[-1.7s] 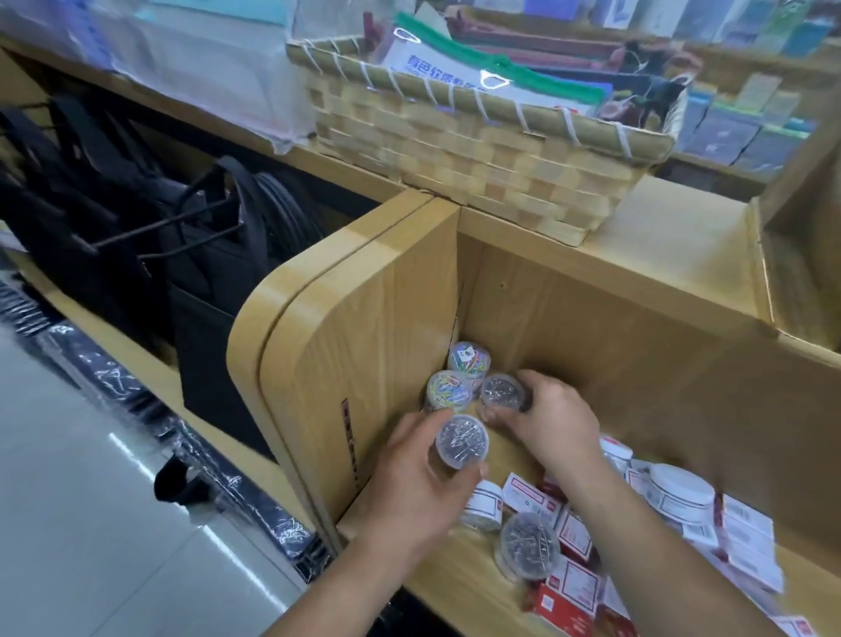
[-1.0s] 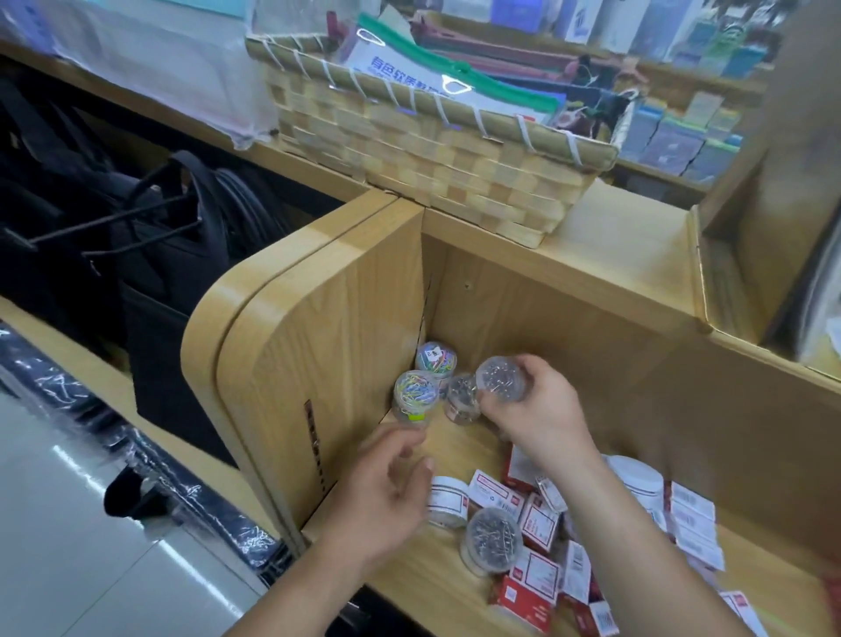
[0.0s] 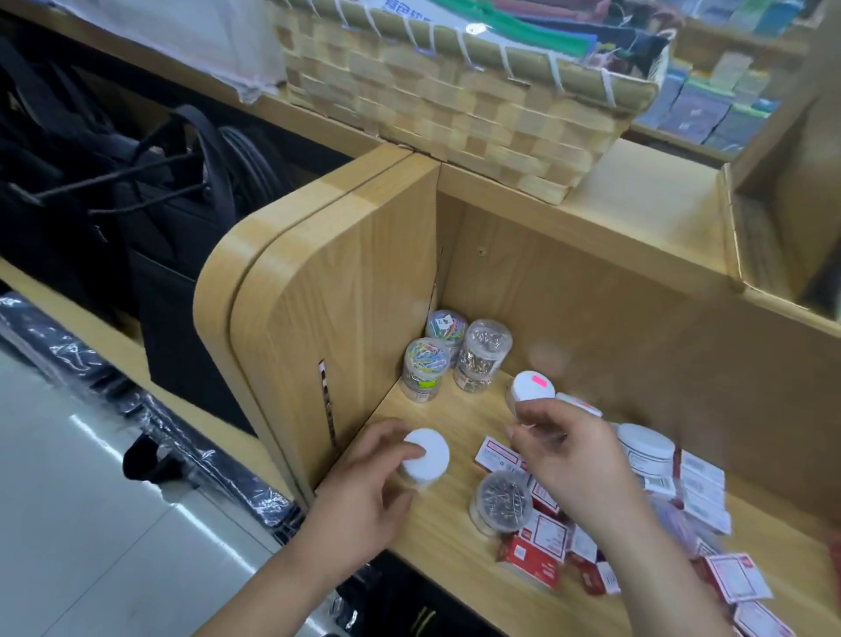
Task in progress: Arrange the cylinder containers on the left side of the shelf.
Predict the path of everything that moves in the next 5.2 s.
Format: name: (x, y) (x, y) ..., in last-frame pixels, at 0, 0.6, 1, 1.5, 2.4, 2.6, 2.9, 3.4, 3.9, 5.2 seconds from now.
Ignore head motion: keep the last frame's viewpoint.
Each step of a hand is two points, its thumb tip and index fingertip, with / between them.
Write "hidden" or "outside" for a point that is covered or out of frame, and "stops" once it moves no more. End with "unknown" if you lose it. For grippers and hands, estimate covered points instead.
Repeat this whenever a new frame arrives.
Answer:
white-lidded jar: (423, 457) (423, 464) (434, 467) (443, 472) (443, 472) (443, 472) (434, 464) stops
clear jar of silver paper clips: (501, 503) (510, 489) (519, 481) (484, 443) (501, 439) (480, 402) (463, 390) (458, 400) stops
clear jar of silver paper clips: hidden (573, 447) (573, 447) (573, 447) (573, 447) (573, 447) (573, 447) (573, 447) (576, 454) (471, 371)
left hand: (409, 495)/(421, 455) (445, 484)/(422, 435) (431, 496)/(426, 439) (489, 490)/(473, 418) (484, 400)/(487, 422) (436, 409)/(444, 398) (445, 455)/(425, 411) (486, 452)/(483, 421) (587, 480)/(578, 436) (562, 488)/(566, 459)
right hand: (508, 433)/(512, 418) (495, 523)/(509, 476) (501, 515)/(519, 462) (519, 417)/(485, 465) (492, 462)/(509, 405) (467, 415)/(489, 397) (456, 383)/(475, 402) (612, 399)/(615, 409) (645, 495)/(648, 485) (598, 469)/(611, 453)

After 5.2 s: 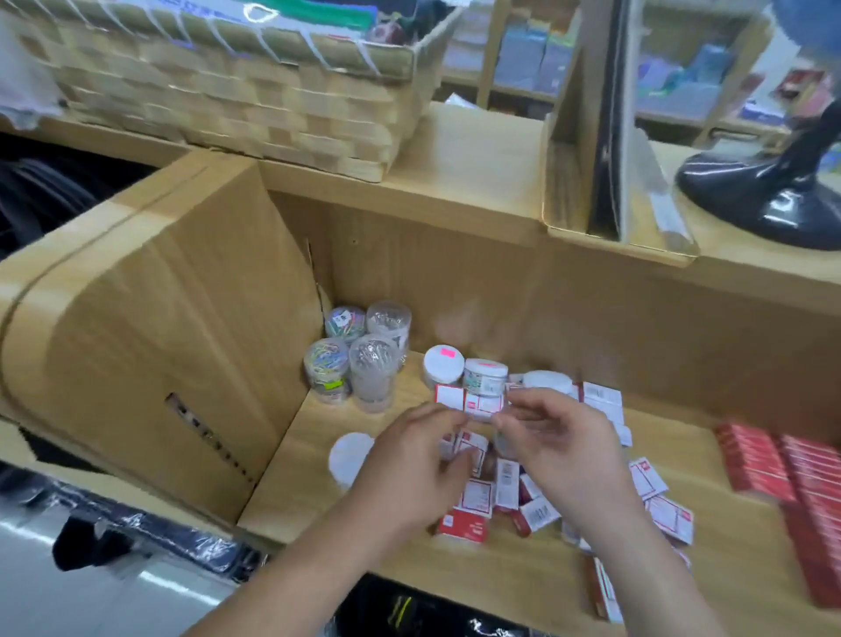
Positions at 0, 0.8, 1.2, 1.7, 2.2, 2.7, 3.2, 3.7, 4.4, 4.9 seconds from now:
clear jar of colored paper clips: hidden (497, 424) (411, 430) (312, 447) (319, 427) stops
clear jar of colored paper clips: hidden (584, 457) (605, 442) (438, 441) (395, 423) (315, 401) stops
white-lidded jar with pink sticker: (443, 366) (443, 366) (443, 366) (443, 366) (443, 366) (443, 366) (443, 366) (443, 366) (424, 364) (426, 369)
left hand: (470, 449)/(473, 421) (531, 448)/(501, 392) (437, 451)/(414, 422) (320, 458)/(290, 439) (318, 496)/(316, 468) (310, 507)/(308, 464) (321, 494)/(318, 455) (338, 494)/(324, 454) (371, 487)/(357, 453) (373, 471)/(358, 451)
right hand: (496, 423)/(501, 405) (572, 494)/(578, 451) (585, 465)/(602, 432) (427, 473)/(432, 432) (376, 457)/(379, 399) (308, 427)/(317, 394) (377, 451)/(374, 424) (372, 458)/(381, 431) (397, 400)/(420, 362) (414, 440)/(416, 409)

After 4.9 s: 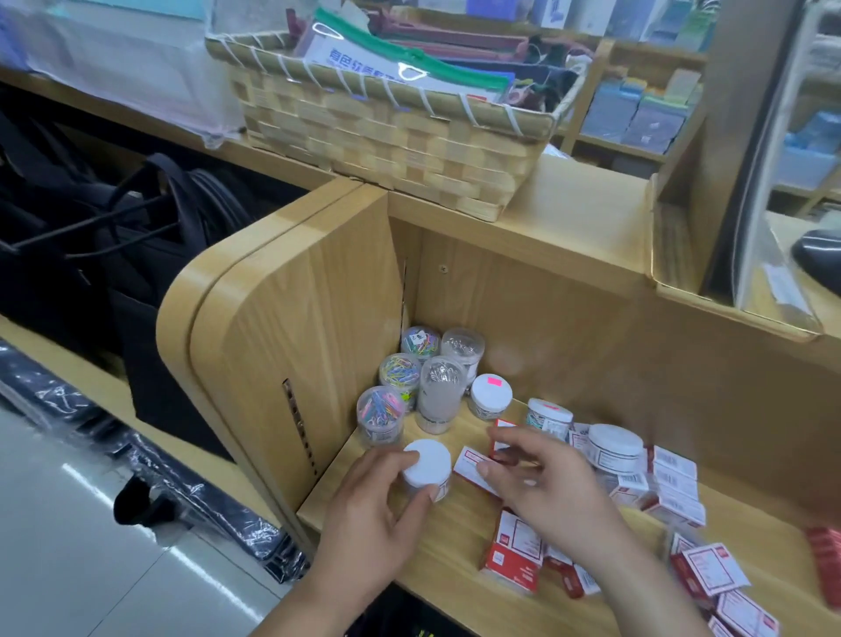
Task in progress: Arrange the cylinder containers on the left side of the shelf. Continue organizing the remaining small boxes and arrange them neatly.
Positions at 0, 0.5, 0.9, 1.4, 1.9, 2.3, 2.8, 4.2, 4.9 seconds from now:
white-lidded jar: (426, 469) (488, 479) (506, 388) (497, 379) stops
white-lidded jar with pink sticker: (548, 419) (548, 419) (548, 419) (548, 419) (548, 419) (548, 419) (548, 419) (552, 413) (480, 427)
flat red and white staple box: (476, 469) (476, 469) (476, 469) (476, 469) (476, 469) (476, 469) (476, 469) hidden (476, 519)
small red box with white top: (502, 439) (502, 439) (502, 439) (502, 439) (502, 439) (502, 439) (502, 439) (503, 434) (457, 474)
left hand: (432, 489)/(420, 466) (460, 478)/(475, 451) (414, 515)/(417, 474) (418, 531)/(415, 486) (533, 601)/(533, 535) (547, 591)/(540, 540) (537, 588)/(536, 517) (522, 472)/(521, 444) (461, 524)/(467, 496)
right hand: (477, 467)/(481, 437) (492, 521)/(499, 453) (494, 404)/(513, 381) (507, 397)/(532, 375) (639, 594)/(655, 580) outside/(658, 635) outside/(657, 592) (536, 421)/(550, 403) (462, 441)/(481, 422)

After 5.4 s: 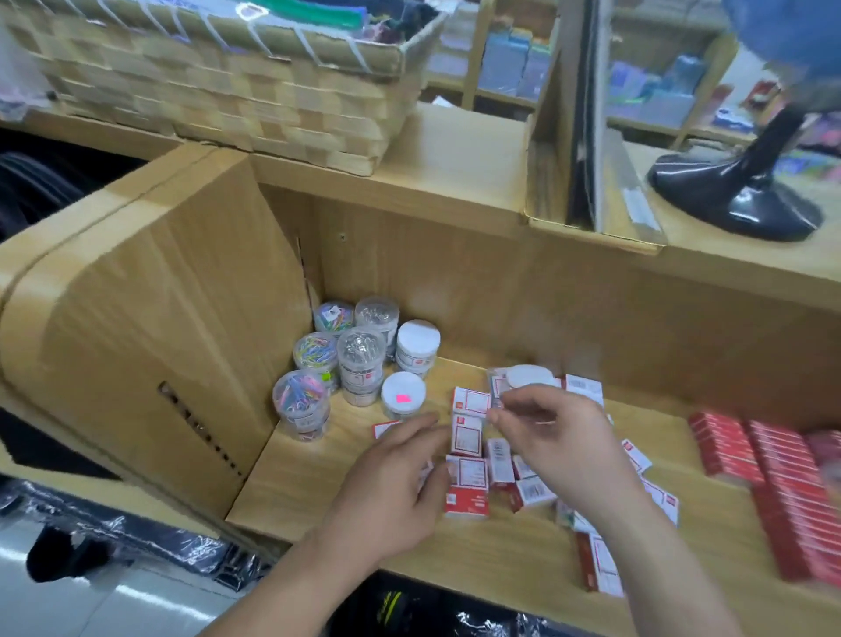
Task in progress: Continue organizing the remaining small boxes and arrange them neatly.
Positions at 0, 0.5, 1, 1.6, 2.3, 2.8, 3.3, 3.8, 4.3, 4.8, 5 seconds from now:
white-lidded jar: (530, 380) (531, 383) (492, 436) (413, 381) (405, 379) stops
flat red and white staple box: hidden hidden hidden (415, 483) (415, 483) (415, 483) (415, 483) (415, 483) (413, 492) (487, 489) (556, 515)
left hand: (447, 464)/(456, 427) (549, 395)/(520, 379) (518, 461)/(496, 404) (374, 449)/(365, 414) (398, 514)/(370, 442) (438, 503)/(441, 466) (423, 499)/(418, 461) (411, 516)/(387, 451) (411, 523)/(403, 469) (494, 536)/(478, 485) (505, 514)/(513, 483)
right hand: (491, 413)/(499, 409) (671, 509)/(678, 498) (538, 443)/(542, 420) (393, 396)/(414, 351) (415, 415)/(428, 377) (520, 508)/(526, 495) (571, 570)/(597, 510) (560, 569)/(555, 507) (464, 523)/(459, 504) (489, 493)/(484, 496) (566, 507)/(556, 489)

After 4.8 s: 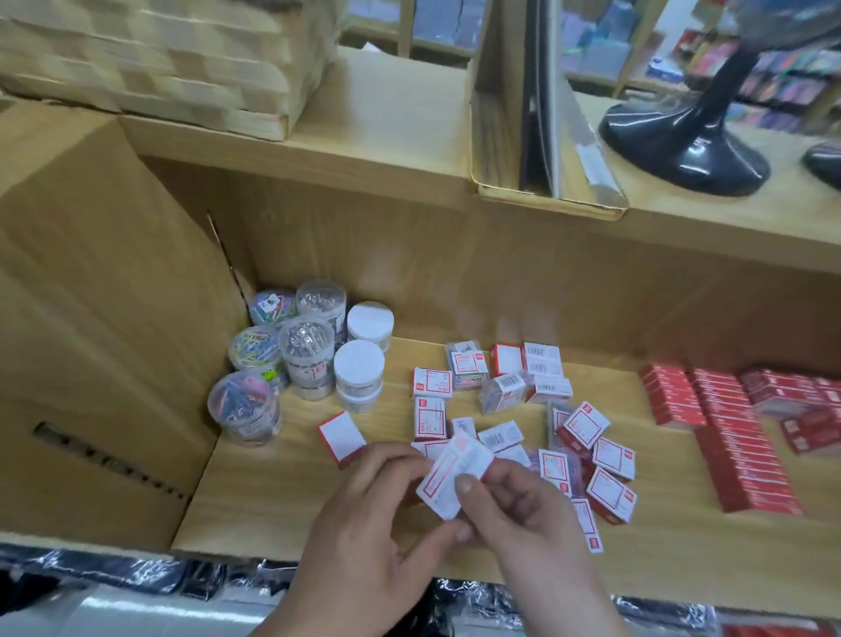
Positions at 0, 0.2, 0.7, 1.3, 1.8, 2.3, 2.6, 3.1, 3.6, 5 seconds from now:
flat red and white staple box: (455, 474) (527, 488) (693, 498) (815, 562) (804, 539) (810, 526) (813, 525) (824, 531) outside outside
left hand: (465, 528)/(445, 476) (474, 502)/(481, 469) (658, 479)/(676, 460) (782, 580)/(793, 540) (758, 540)/(760, 523) (767, 526)/(752, 519) (764, 525)/(744, 517) (759, 523)/(733, 519) (746, 520)/(741, 518) (724, 544)/(724, 523)
right hand: (456, 482)/(452, 487) (535, 485)/(523, 468) (718, 522)/(725, 489) (826, 549)/(815, 547) (786, 551)/(801, 546) (787, 534)/(780, 518) (787, 533)/(780, 520) (792, 532)/(781, 513) (811, 533)/(793, 530) (803, 549)/(794, 531)

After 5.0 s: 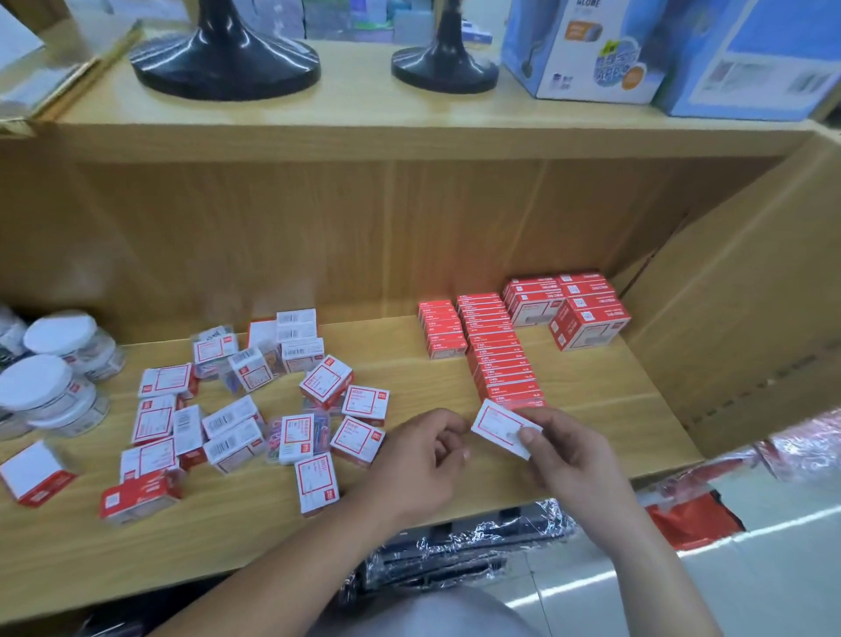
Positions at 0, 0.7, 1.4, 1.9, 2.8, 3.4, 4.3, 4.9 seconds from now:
flat red and white staple box: (506, 428) (548, 436) (569, 456) (569, 456) (569, 456) (540, 429) (524, 413) (521, 418)
flat red and white staple box: (519, 403) (519, 403) (516, 418) (502, 390) (529, 416) (519, 409) stops
left hand: (465, 453)/(468, 434) (497, 451)/(492, 450) (496, 413)/(495, 423) (465, 388)/(469, 395) (499, 455)/(487, 440) (510, 437)/(496, 436) (502, 421)/(486, 388) (482, 444)/(487, 424)
right hand: (522, 435)/(510, 420) (542, 443)/(536, 417) (571, 426)/(562, 411) (551, 397)/(550, 374) (530, 428)/(526, 404) (547, 412)/(543, 404) (529, 424)/(526, 401) (550, 434)/(553, 415)

